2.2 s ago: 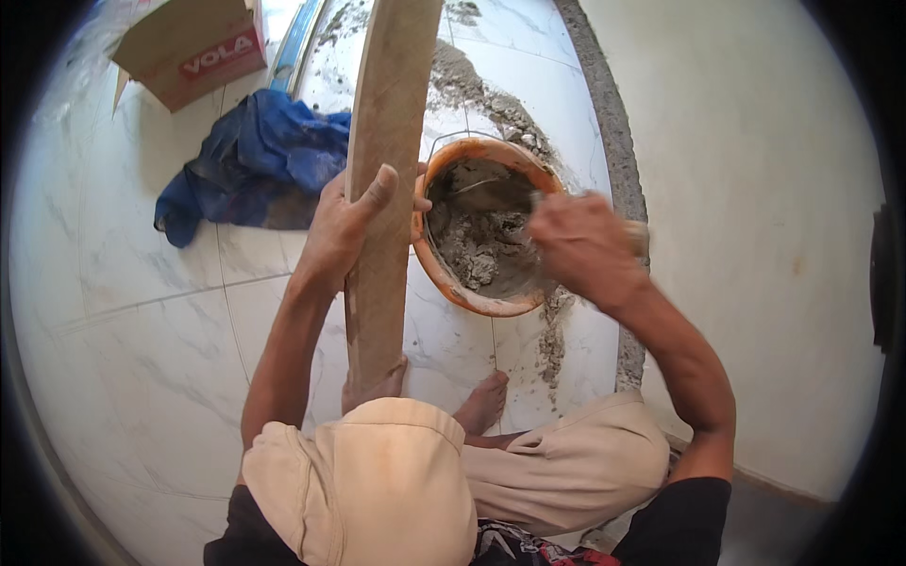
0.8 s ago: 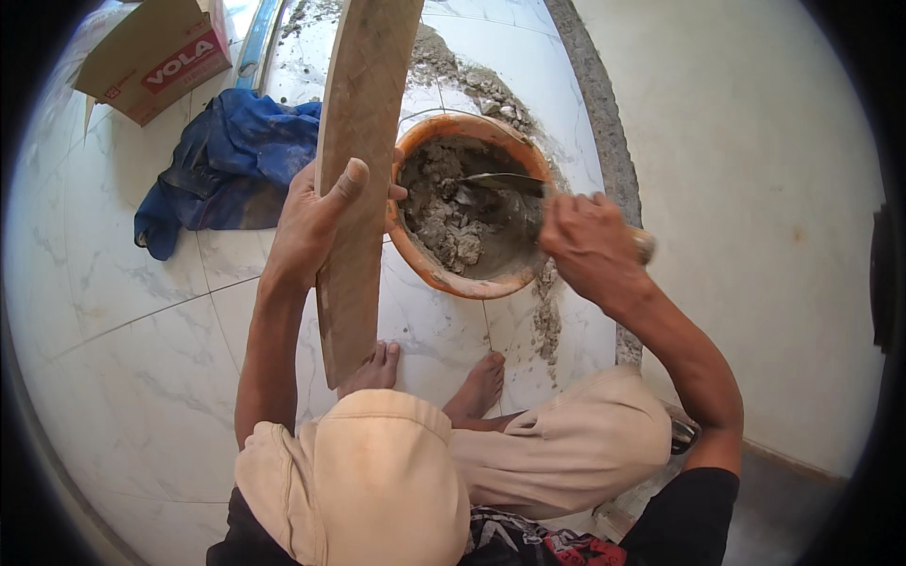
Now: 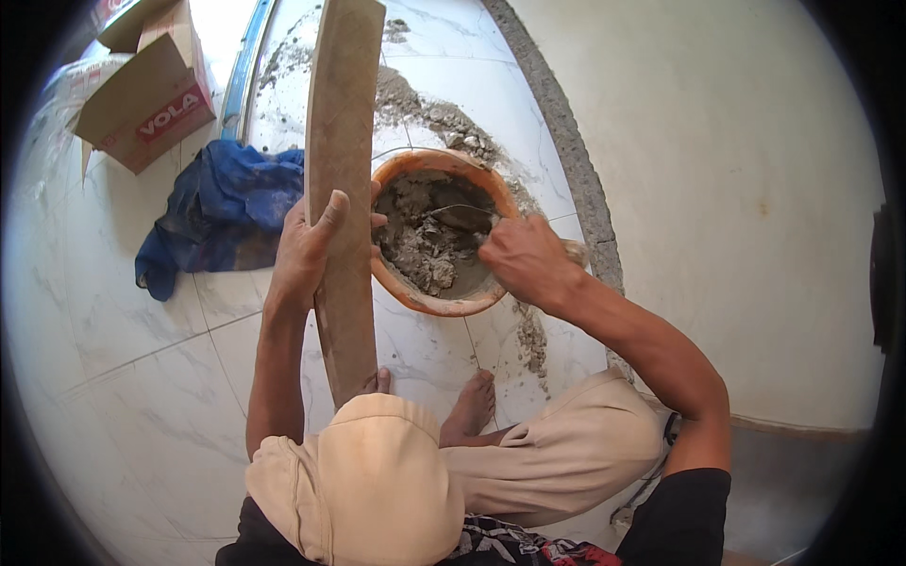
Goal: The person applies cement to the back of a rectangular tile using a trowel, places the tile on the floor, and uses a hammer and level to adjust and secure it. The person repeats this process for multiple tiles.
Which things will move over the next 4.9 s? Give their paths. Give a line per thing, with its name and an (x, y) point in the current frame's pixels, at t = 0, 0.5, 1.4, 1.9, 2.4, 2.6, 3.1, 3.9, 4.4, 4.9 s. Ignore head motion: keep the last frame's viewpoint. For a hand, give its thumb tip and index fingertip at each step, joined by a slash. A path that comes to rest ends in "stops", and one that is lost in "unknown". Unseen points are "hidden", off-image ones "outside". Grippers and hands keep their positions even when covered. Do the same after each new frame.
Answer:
long rectangular tile: (340, 184) (340, 191) (336, 189) (334, 189) (337, 196) (336, 194) (335, 198) (380, 199) (413, 206) (425, 205)
wooden-handled trowel: (484, 222) (483, 207) (507, 239) (525, 218) (537, 225) (521, 207) (546, 238) (531, 212) (551, 171) (521, 198)
left hand: (345, 187)/(364, 187) (345, 192)/(366, 193) (343, 190)/(360, 192) (337, 191)/(357, 190) (348, 199)/(358, 196) (349, 193)/(359, 194) (353, 195)/(364, 199) (355, 214)/(388, 216) (380, 229)/(415, 226) (387, 229)/(425, 221)
right hand: (506, 255)/(505, 254) (506, 224)/(511, 224) (524, 260)/(544, 260) (549, 250)/(558, 245) (582, 262)/(581, 252) (560, 246)/(557, 234) (574, 268)/(583, 262) (555, 274)/(557, 254) (539, 234)/(552, 216) (504, 248)/(523, 219)

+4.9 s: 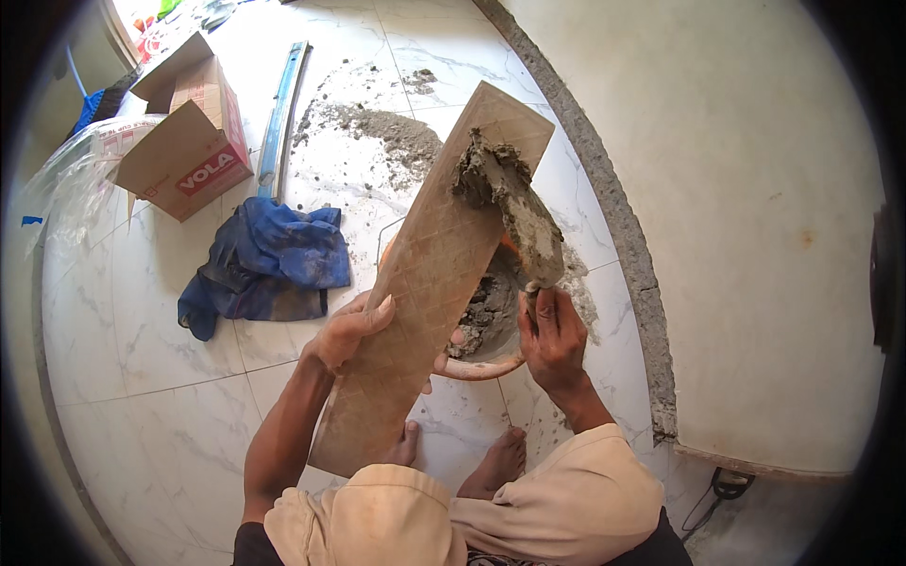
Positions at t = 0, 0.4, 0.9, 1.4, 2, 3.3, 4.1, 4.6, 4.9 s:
long rectangular tile: (432, 272) (427, 254) (410, 260) (391, 249) (387, 274) (366, 270) (365, 290) (364, 284) (358, 283)
wooden-handled trowel: (538, 255) (529, 244) (513, 273) (521, 320) (475, 274) (559, 270) (528, 269) (519, 291) (528, 304)
left hand: (390, 299)/(437, 285) (379, 272)/(444, 249) (361, 282)/(428, 261) (338, 256)/(414, 242) (343, 262)/(377, 256) (325, 263)/(372, 250) (328, 273)/(378, 263) (324, 268)/(378, 264) (308, 246)/(376, 244)
right hand: (524, 307)/(538, 278) (517, 290)/(534, 258) (509, 322)/(523, 296) (529, 358)/(535, 336) (531, 321)/(503, 318) (590, 315)/(600, 305) (545, 289)/(568, 290) (544, 305)/(562, 301) (560, 310)/(574, 312)

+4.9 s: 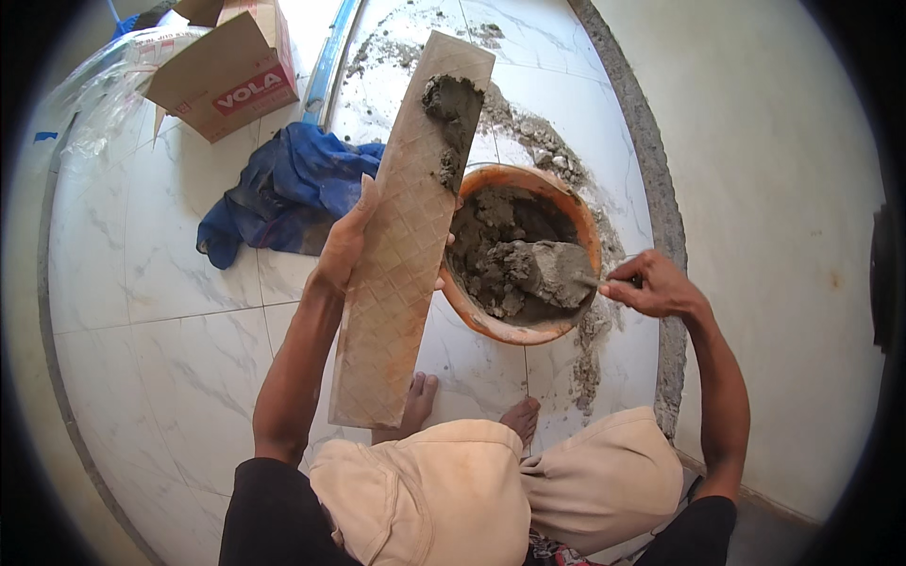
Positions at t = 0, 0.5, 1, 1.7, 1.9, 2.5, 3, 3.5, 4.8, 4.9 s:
long rectangular tile: (411, 224) (460, 202) (504, 211) (524, 211) (523, 212) (523, 217) (517, 206) (514, 200) (454, 173) (455, 169)
wooden-handled trowel: (573, 276) (590, 210) (582, 233) (577, 257) (578, 262) (587, 274) (592, 279) (592, 292) (585, 299) (601, 290)
left hand: (365, 175)/(434, 186) (422, 137)/(485, 151) (464, 127)/(509, 138) (490, 135)/(529, 140) (488, 137)/(519, 142) (493, 131)/(527, 137) (480, 119)/(508, 121) (474, 110)/(500, 111) (417, 103)/(471, 101) (417, 103)/(471, 101)
right hand: (606, 288)/(616, 293) (605, 271)/(610, 244) (570, 287)/(590, 261) (561, 311)/(581, 289) (568, 321)/(586, 298) (596, 332)/(609, 307) (599, 334)/(611, 311) (592, 348)/(605, 325) (574, 357)/(585, 342) (576, 352)/(588, 335)

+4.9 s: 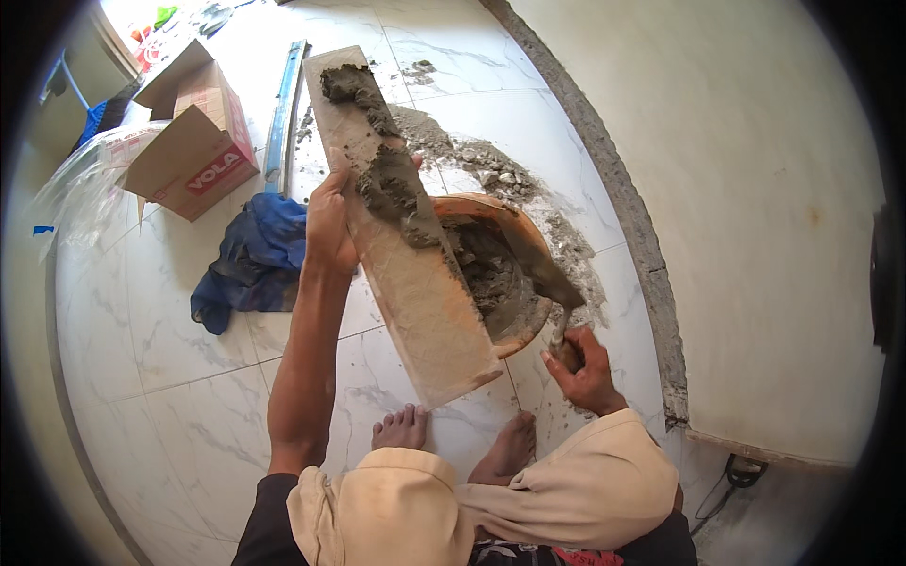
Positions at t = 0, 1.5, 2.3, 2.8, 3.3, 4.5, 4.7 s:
long rectangular tile: (391, 212) (425, 236) (358, 230) (361, 266) (360, 261) (370, 259) (372, 257)
wooden-handled trowel: (562, 294) (483, 298) (574, 277) (524, 240) (524, 265) (537, 274) (533, 279)
left hand: (345, 162)/(393, 148) (379, 179)/(428, 169) (301, 166)/(347, 150) (307, 222)/(355, 203) (314, 223)/(356, 209) (328, 218)/(363, 204) (326, 217)/(363, 205)
right hand: (550, 359)/(557, 340) (509, 323)/(510, 303) (587, 340)/(595, 325) (556, 269)/(558, 269) (553, 270)/(564, 267) (560, 286)/(584, 282) (557, 288)/(581, 283)

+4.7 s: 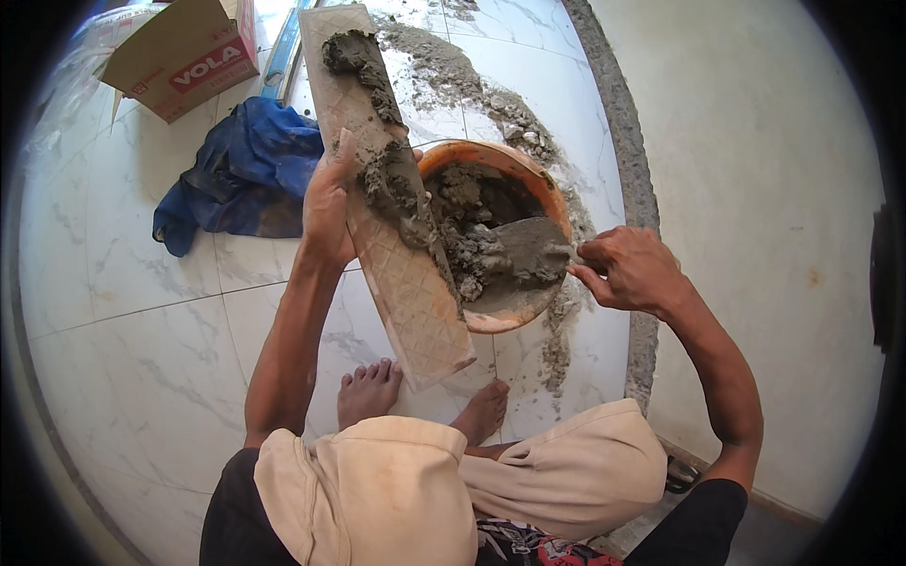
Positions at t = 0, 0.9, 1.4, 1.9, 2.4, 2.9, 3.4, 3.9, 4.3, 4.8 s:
long rectangular tile: (388, 191) (431, 160) (456, 150) (443, 156) (440, 143) (437, 138) (428, 118) (449, 150) (399, 138) (316, 133)
wooden-handled trowel: (553, 252) (587, 237) (578, 243) (551, 259) (555, 270) (570, 277) (596, 303) (548, 244) (588, 263) (558, 227)
left hand: (343, 134)/(388, 127) (371, 73)/(433, 75) (404, 63)/(452, 62) (381, 56)/(438, 63) (375, 33)/(432, 38) (365, 14)/(422, 20) (356, 7)/(429, 7) (394, 48)/(466, 53) (341, 28)/(397, 31) (303, 32)/(373, 55)
right hand: (578, 268)/(601, 268) (603, 296)/(611, 276) (572, 275)/(582, 257) (547, 281)/(558, 274) (553, 305)/(562, 293) (570, 311)/(580, 300) (585, 339)/(598, 334) (542, 283)/(558, 277) (584, 319)/(598, 317) (585, 269)/(589, 266)

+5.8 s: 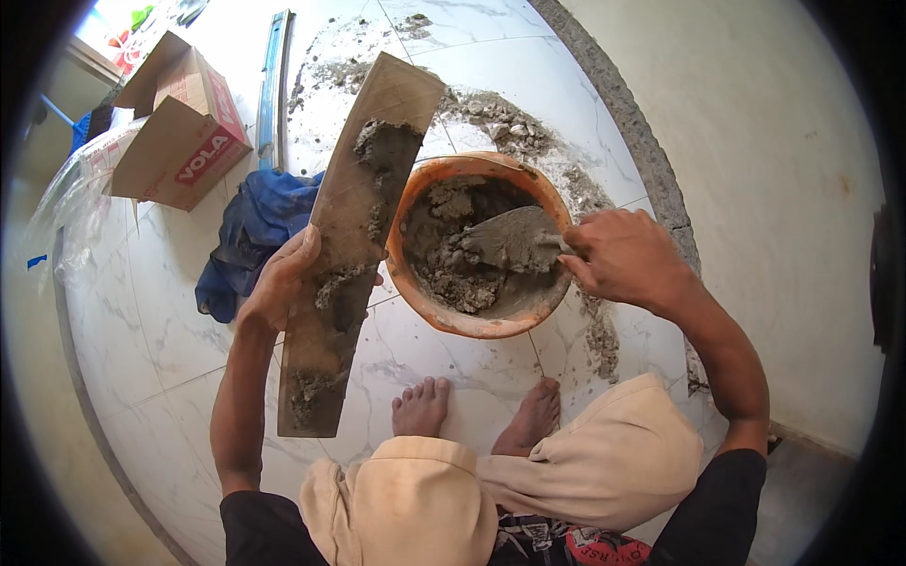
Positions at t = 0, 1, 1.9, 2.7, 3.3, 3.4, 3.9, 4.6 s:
long rectangular tile: (350, 248) (361, 254) (391, 262) (371, 259) (283, 139) (319, 108) (599, 122) (675, 307)
wooden-handled trowel: (541, 241) (547, 237) (555, 202) (558, 222) (505, 243) (520, 252) (533, 269) (533, 269)
left hand: (312, 224)/(356, 219) (327, 245)/(362, 244) (345, 269)/(386, 261) (301, 275)/(372, 276) (244, 106)/(305, 105) (289, 40)/(352, 43) (611, 1)/(624, 34) (667, 244)/(671, 254)
right hand: (581, 257)/(593, 254) (578, 249)/(592, 244) (560, 246)/(573, 234) (566, 268)/(577, 267) (508, 276)/(519, 265) (522, 278)/(533, 258) (668, 366)/(682, 304) (683, 392)/(678, 372)

